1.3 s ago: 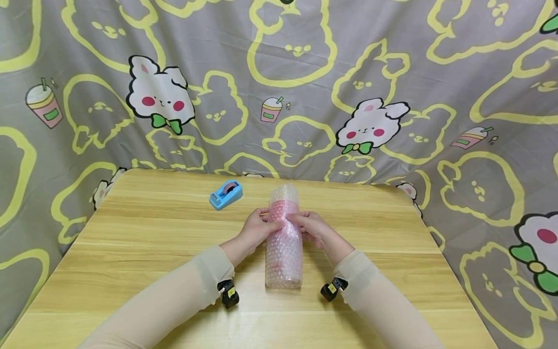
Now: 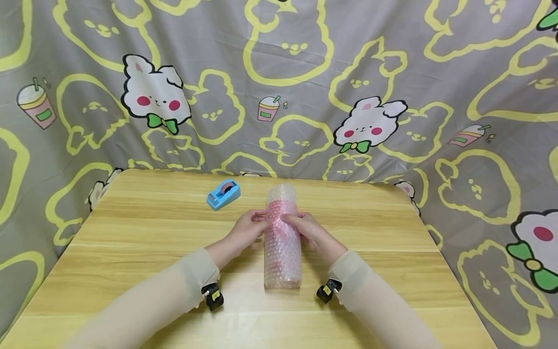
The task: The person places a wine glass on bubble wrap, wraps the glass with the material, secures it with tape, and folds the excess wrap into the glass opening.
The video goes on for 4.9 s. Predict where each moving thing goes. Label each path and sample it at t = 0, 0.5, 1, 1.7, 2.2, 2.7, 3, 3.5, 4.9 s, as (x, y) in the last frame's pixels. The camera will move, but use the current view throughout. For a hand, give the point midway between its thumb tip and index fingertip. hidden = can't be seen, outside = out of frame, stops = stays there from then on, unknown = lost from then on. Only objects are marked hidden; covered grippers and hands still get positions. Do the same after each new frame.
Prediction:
left hand: (269, 218) (235, 196) (217, 189) (216, 193) (215, 193) (214, 193) (219, 192) (211, 196) (211, 203)

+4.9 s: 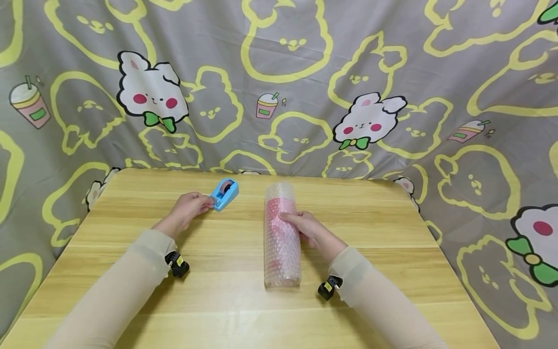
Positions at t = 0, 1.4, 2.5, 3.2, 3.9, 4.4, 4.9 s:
piece of clear tape: hidden (216, 207) (233, 214) (261, 202) (278, 202) stops
left hand: (209, 202) (214, 205) (234, 215) (262, 206) (278, 206) (278, 209) (276, 210)

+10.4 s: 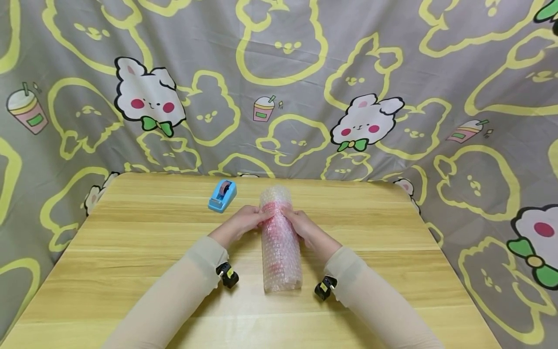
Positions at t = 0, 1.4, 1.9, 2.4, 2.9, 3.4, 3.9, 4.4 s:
red wine glass in bubble wrap: (281, 240) (281, 239) (281, 239) (281, 233) (283, 224) (283, 211) (285, 203) (284, 203)
left hand: (268, 218) (265, 217) (266, 217) (269, 209) (272, 199) (272, 192) stops
right hand: (280, 215) (281, 216) (283, 216) (286, 210) (293, 198) (293, 191) stops

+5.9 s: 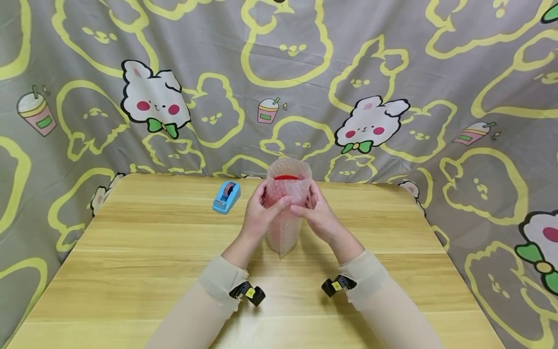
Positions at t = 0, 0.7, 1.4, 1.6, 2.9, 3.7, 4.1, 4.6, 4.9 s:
red wine glass in bubble wrap: (286, 206) (287, 208) (286, 211) (286, 211) (285, 212) (284, 214) stops
left hand: (282, 187) (283, 189) (282, 187) (282, 186) (282, 186) (281, 186) (285, 192) (289, 196) (291, 199)

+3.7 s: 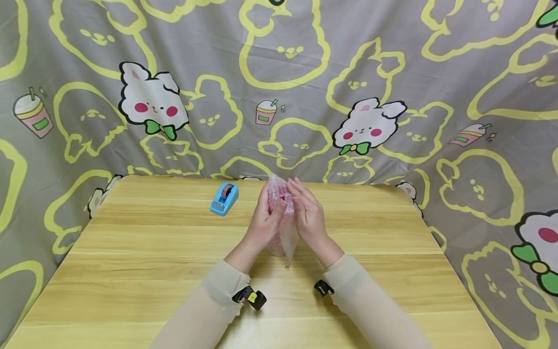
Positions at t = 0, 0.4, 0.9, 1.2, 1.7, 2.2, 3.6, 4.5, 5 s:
left hand: (279, 188) (283, 194) (287, 198) (289, 200) (290, 202) (288, 201) (292, 213) (288, 215) (286, 219)
right hand: (291, 191) (293, 191) (297, 191) (299, 189) (300, 188) (301, 186) (304, 192) (298, 213) (299, 221)

